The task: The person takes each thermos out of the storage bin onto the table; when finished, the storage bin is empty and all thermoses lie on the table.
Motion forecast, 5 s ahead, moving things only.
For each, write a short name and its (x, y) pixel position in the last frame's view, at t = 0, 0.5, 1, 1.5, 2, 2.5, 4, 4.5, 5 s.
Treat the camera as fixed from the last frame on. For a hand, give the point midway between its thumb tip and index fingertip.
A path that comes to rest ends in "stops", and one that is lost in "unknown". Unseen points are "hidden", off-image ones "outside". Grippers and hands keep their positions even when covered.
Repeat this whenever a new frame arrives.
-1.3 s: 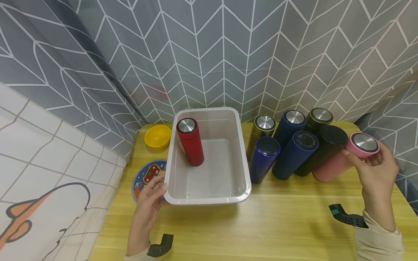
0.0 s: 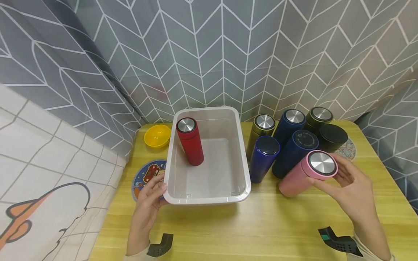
right hand: (320, 167) (313, 169) (314, 169) (315, 166) (317, 155) (271, 150) (193, 125) (184, 125) (186, 128)

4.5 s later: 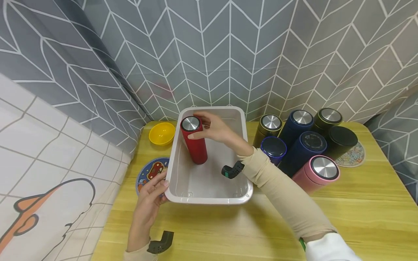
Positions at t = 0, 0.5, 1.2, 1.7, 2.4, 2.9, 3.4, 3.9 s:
red thermos with silver lid: (195, 141) (197, 140) (202, 137) (219, 129) (285, 167) (292, 182) (279, 182) (274, 186)
right hand: (189, 124) (191, 127) (194, 125) (215, 116) (294, 157) (296, 168) (279, 176) (276, 178)

